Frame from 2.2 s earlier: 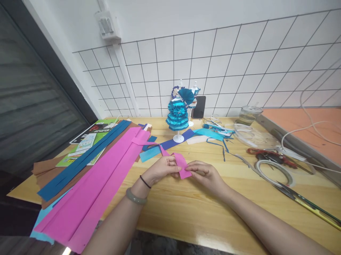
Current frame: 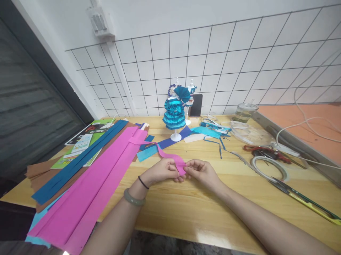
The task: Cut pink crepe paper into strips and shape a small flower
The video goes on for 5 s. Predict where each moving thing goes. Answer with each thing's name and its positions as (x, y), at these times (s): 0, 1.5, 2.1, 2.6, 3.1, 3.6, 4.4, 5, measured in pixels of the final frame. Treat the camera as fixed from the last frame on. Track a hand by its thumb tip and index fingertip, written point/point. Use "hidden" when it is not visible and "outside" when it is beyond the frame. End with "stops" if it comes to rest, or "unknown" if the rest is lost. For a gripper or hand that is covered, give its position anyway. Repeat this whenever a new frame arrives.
left hand: (184, 176)/(184, 174) (184, 164)/(184, 167) (181, 163)/(182, 162) (184, 164)/(183, 162) (182, 163)/(183, 160) (183, 169)/(184, 165) (184, 171)/(185, 162) (186, 174)/(187, 162)
right hand: (184, 169)/(185, 169) (184, 167)/(186, 160) (185, 166)/(186, 160) (181, 173)/(182, 158) (182, 177)/(182, 155) (186, 171)/(182, 171) (186, 169)/(185, 171) (185, 168)/(185, 169)

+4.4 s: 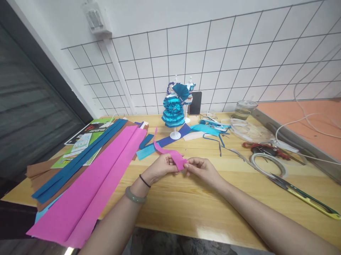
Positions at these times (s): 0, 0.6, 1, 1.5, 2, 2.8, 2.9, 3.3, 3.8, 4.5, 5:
left hand: (184, 168)/(185, 160) (186, 171)/(187, 160) (185, 172)/(186, 158) (186, 172)/(187, 156) (187, 169)/(188, 161) (187, 168)/(188, 165) (182, 159)/(185, 161) (163, 148)/(166, 146) (181, 163)/(184, 160) (186, 170)/(186, 164) (185, 167)/(185, 162)
right hand: (185, 166)/(184, 169) (185, 166)/(184, 166) (184, 166)/(184, 166) (184, 164)/(184, 160) (185, 164)/(182, 159) (185, 164)/(185, 157) (184, 165)/(185, 158) (181, 171)/(180, 165) (185, 164)/(186, 156) stops

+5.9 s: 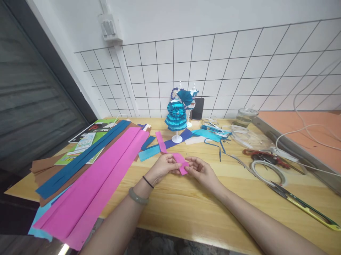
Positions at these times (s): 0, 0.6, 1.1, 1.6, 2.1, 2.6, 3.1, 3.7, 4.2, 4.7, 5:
pink crepe paper strip: (166, 152) (167, 152) (169, 153) (170, 152) (171, 152) (171, 150) (171, 150) (172, 150) (173, 149) stops
left hand: (184, 165)/(184, 161) (184, 164)/(184, 160) (184, 167)/(184, 163) (185, 168)/(185, 162) (183, 169)/(184, 162) (184, 170)/(184, 163) (186, 173)/(186, 163) (185, 175)/(186, 161) (186, 172)/(186, 158) stops
right hand: (186, 168)/(185, 160) (183, 172)/(184, 160) (186, 166)/(186, 157) (190, 164)/(187, 159) (186, 171)/(182, 169) (186, 171)/(183, 173) (186, 168)/(185, 169) (185, 168)/(187, 168) (185, 168)/(186, 161) (187, 166)/(185, 168) (187, 166)/(184, 169)

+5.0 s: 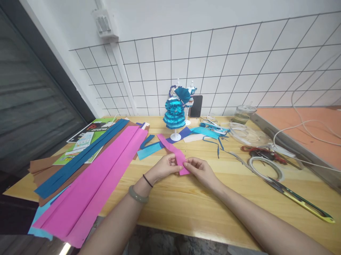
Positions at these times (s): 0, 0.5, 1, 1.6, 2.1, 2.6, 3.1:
left hand: (186, 168)/(186, 161) (182, 166)/(183, 155) (181, 166)/(182, 158) (183, 168)/(183, 160) stops
right hand: (185, 164)/(183, 166) (187, 162)/(185, 159) (184, 169)/(180, 168) (184, 166)/(182, 168) (184, 166)/(183, 167) stops

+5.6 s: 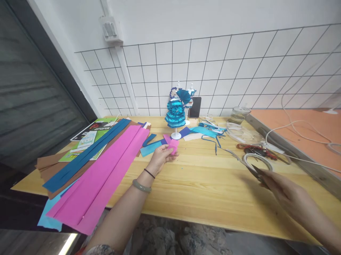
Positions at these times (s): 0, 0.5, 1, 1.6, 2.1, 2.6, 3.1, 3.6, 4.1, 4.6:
pink crepe paper strip: (171, 144) (170, 142) (171, 142) (170, 142) (170, 142) (168, 139) (173, 140) (166, 137) (152, 140) (154, 139)
small pink crepe paper piece: hidden hidden hidden hidden hidden (173, 152) (171, 151) (181, 166) (178, 162) (183, 166)
yellow and black thread snips: (259, 175) (187, 154) (184, 152) (182, 152) (181, 151) (183, 148) (213, 134) (172, 136) (168, 136) (194, 153)
left hand: (175, 149)/(174, 149) (173, 147)/(173, 148) (175, 149)/(174, 151) (174, 149)/(174, 152) (174, 150)/(174, 152) (175, 150)/(175, 152) (174, 148)/(172, 153) (183, 166)/(185, 168) (181, 161)/(182, 161) (188, 167)/(184, 150)
right hand: (264, 183)/(256, 174) (182, 148)/(182, 154) (178, 146)/(182, 154) (176, 146)/(178, 152) (174, 146)/(177, 152) (179, 143)/(181, 147) (207, 135)/(206, 136) (170, 138)/(171, 139) (166, 142)/(168, 142) (186, 162)/(191, 163)

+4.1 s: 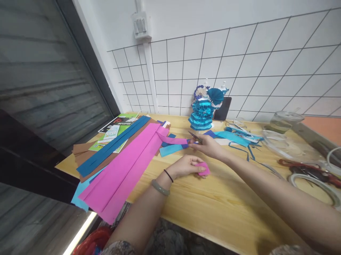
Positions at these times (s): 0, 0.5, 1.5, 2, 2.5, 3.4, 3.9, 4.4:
small pink crepe paper piece: (203, 169) (208, 174) (210, 167) (210, 166) (210, 166) (210, 164) (209, 164) (209, 167)
yellow and black thread snips: (196, 140) (224, 166) (227, 163) stops
left hand: (208, 170)/(206, 169) (214, 177)/(208, 156) (215, 169)/(208, 157) (214, 165)/(207, 165) (214, 164)/(207, 165) (216, 167)/(214, 168) (214, 166)/(210, 167) (215, 166)/(211, 168)
right hand: (189, 145)/(191, 145) (212, 172)/(218, 173) (214, 166)/(219, 167) (213, 165)/(218, 166) (213, 165)/(218, 166) (215, 164)/(219, 165) (214, 165)/(218, 166) (213, 166)/(217, 166)

